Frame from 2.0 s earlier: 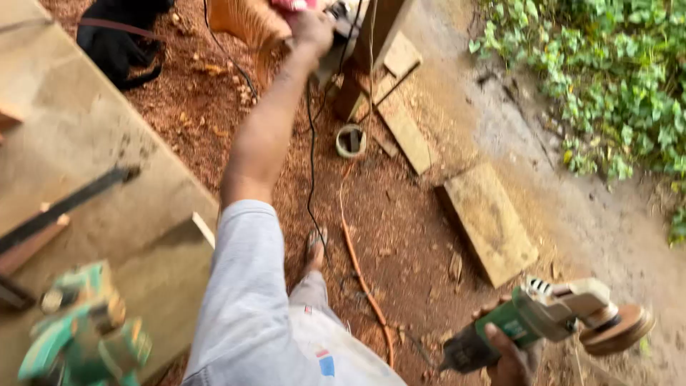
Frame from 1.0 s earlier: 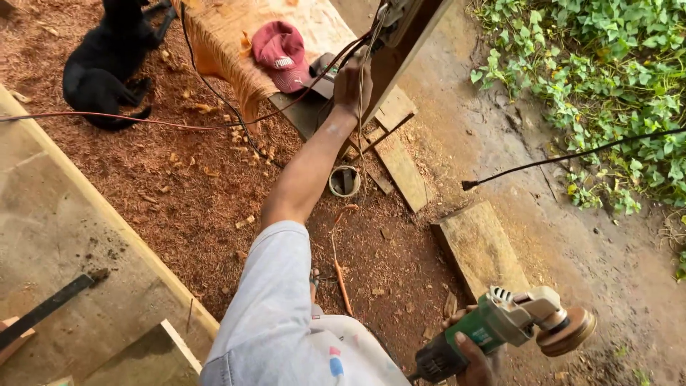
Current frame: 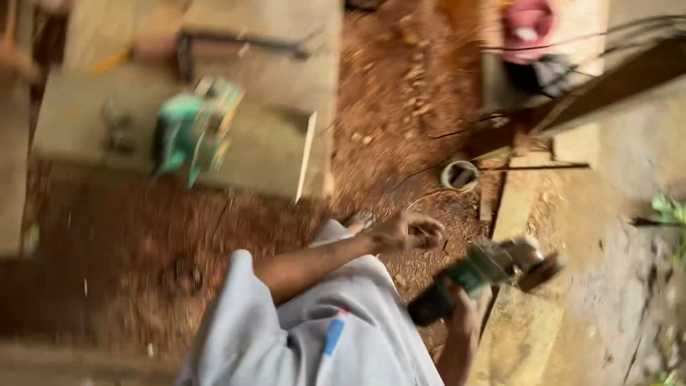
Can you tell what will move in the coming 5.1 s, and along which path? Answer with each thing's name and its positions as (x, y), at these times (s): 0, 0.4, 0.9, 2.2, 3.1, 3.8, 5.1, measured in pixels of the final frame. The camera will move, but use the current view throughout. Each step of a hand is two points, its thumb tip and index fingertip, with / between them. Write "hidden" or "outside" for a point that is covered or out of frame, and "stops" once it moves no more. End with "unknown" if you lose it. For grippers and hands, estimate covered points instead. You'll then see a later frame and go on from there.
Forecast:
green angle grinder with sanding disc: (477, 273) (335, 209) (307, 76) (258, 68) stops
green electric planer: (196, 129) (196, 129) (196, 129) (218, 125) (236, 131) (215, 123) (179, 125)
left hand: (437, 244)/(445, 232) (280, 259)/(279, 250) (186, 251)/(185, 248) (210, 149)/(204, 144) (206, 151)/(190, 140) (205, 150)/(183, 147) (185, 131)/(181, 133)
right hand: (437, 275)/(456, 260) (323, 225)/(336, 205) (308, 98)/(317, 78) (226, 99)/(220, 85) (279, 97)/(274, 93) (233, 85)/(256, 82) (250, 139)/(246, 157)

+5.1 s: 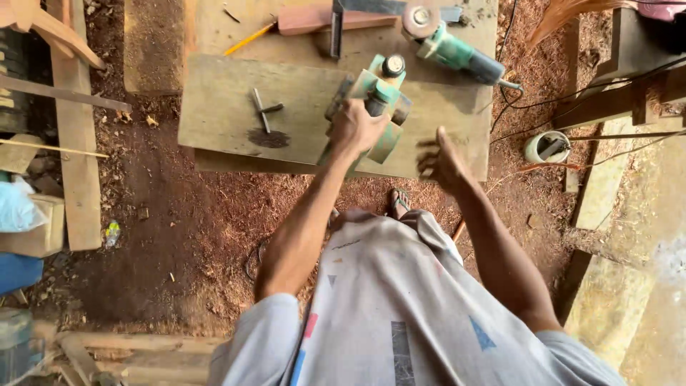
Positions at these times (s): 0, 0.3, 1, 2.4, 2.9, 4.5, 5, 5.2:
green angle grinder with sanding disc: (450, 49) (450, 49) (450, 49) (450, 49) (450, 49) (676, 252) (599, 203) (577, 149)
green electric planer: (370, 107) (570, 111) outside (404, 68) (331, 4) outside outside (254, 8)
reddish wooden block: (332, 18) (332, 18) (332, 18) outside outside stops
metal try square: (345, 13) (345, 13) (345, 13) outside (224, 4) stops
left hand: (383, 115)/(375, 117) (557, 200)/(549, 190) unknown
right hand: (443, 121)/(420, 140) (530, 199)/(541, 158) (608, 200)/(612, 148) (455, 63)/(454, 51) outside outside (597, 183)/(632, 177) (565, 128)/(595, 117)

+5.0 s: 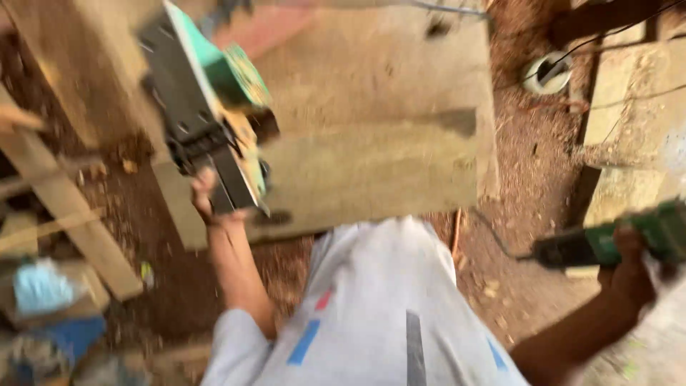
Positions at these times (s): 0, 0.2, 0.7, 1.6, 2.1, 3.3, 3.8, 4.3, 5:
green angle grinder with sanding disc: (627, 238) (601, 195) (514, 137) (437, 155) (230, 233) (182, 232) (194, 222) (236, 201) (260, 181)
green electric planer: (209, 113) (218, 126) (363, 62) (302, 102) (302, 102) (302, 102) (302, 102) (305, 94) (309, 92)
left hand: (200, 179)/(235, 153) (238, 172)/(244, 151) (357, 104)/(343, 87) (337, 185)/(313, 169) (207, 251)/(213, 219) (156, 241)/(169, 225) (175, 218)/(186, 212) (238, 202)/(236, 201) (259, 179)/(248, 167)
right hand: (625, 226)/(661, 211) (588, 180)/(620, 160) (488, 160)/(496, 141) (412, 177)/(415, 153) (313, 329)/(298, 292) (267, 281)/(249, 255) (316, 230)/(303, 206) (311, 86)/(313, 54) (327, 92)/(318, 36)

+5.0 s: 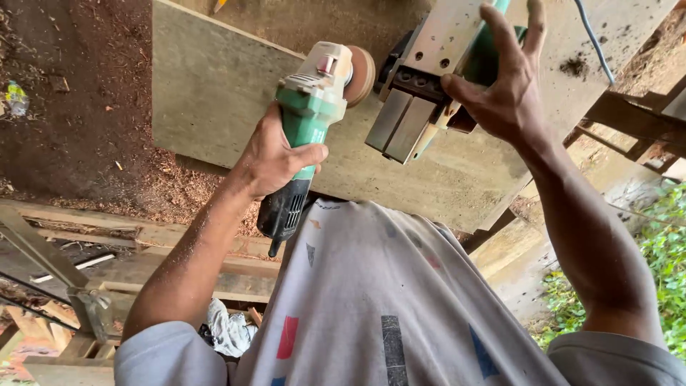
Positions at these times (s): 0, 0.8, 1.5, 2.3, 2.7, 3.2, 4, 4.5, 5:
green angle grinder with sanding disc: (305, 134) (292, 156) (303, 149) (321, 137) (309, 131) (298, 145) (313, 139) (322, 126) (324, 119)
left hand: (326, 149)/(311, 119) (310, 169)/(295, 129) (321, 164)/(306, 126) (339, 150)/(319, 124) (328, 146)/(311, 130) (316, 158)/(303, 144) (329, 154)/(317, 137) (336, 137)/(320, 124) (340, 130)/(321, 118)
right hand: (444, 83)/(481, 9) (386, 71)/(394, 67) (384, 77)/(407, 67) unknown

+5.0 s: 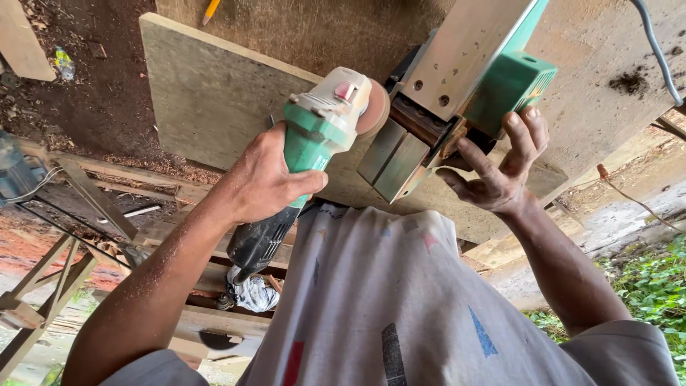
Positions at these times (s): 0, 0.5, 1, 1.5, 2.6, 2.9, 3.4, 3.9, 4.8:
green angle grinder with sanding disc: (305, 159) (297, 159) (305, 158) (309, 160) (323, 173) (337, 183) (319, 174) (305, 160) (316, 164)
left hand: (319, 175)/(305, 154) (314, 178)/(301, 156) (319, 178)/(304, 155) (323, 180)/(308, 156) (334, 194)/(323, 164) (347, 205)/(336, 173) (335, 199)/(323, 167) (318, 183)/(304, 161) (327, 186)/(311, 160)
right hand: (434, 171)/(456, 140) (430, 174)/(440, 132) (429, 175)/(440, 133) (428, 178)/(475, 129) (427, 178)/(473, 130) (428, 179)/(479, 126) (428, 176)/(455, 127) stops

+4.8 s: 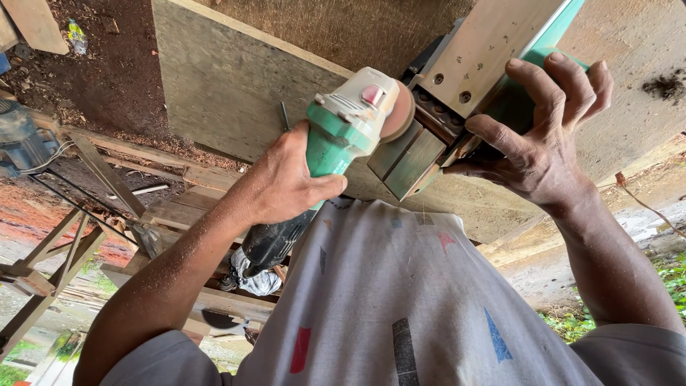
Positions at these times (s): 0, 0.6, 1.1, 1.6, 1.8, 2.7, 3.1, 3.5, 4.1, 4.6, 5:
green angle grinder with sanding disc: (327, 155) (349, 182) (349, 182) (318, 144) (320, 145) (324, 148) (323, 148) (333, 159) (354, 188) (334, 156) (322, 145)
left hand: (337, 179)/(322, 151) (357, 206)/(344, 174) (356, 205)/(345, 173) (331, 167)/(313, 143) (333, 168)/(318, 141) (337, 174)/(320, 146) (332, 169)/(316, 143) (342, 183)/(330, 153) (359, 211)/(348, 178) (342, 181)/(331, 150) (333, 168)/(320, 141)

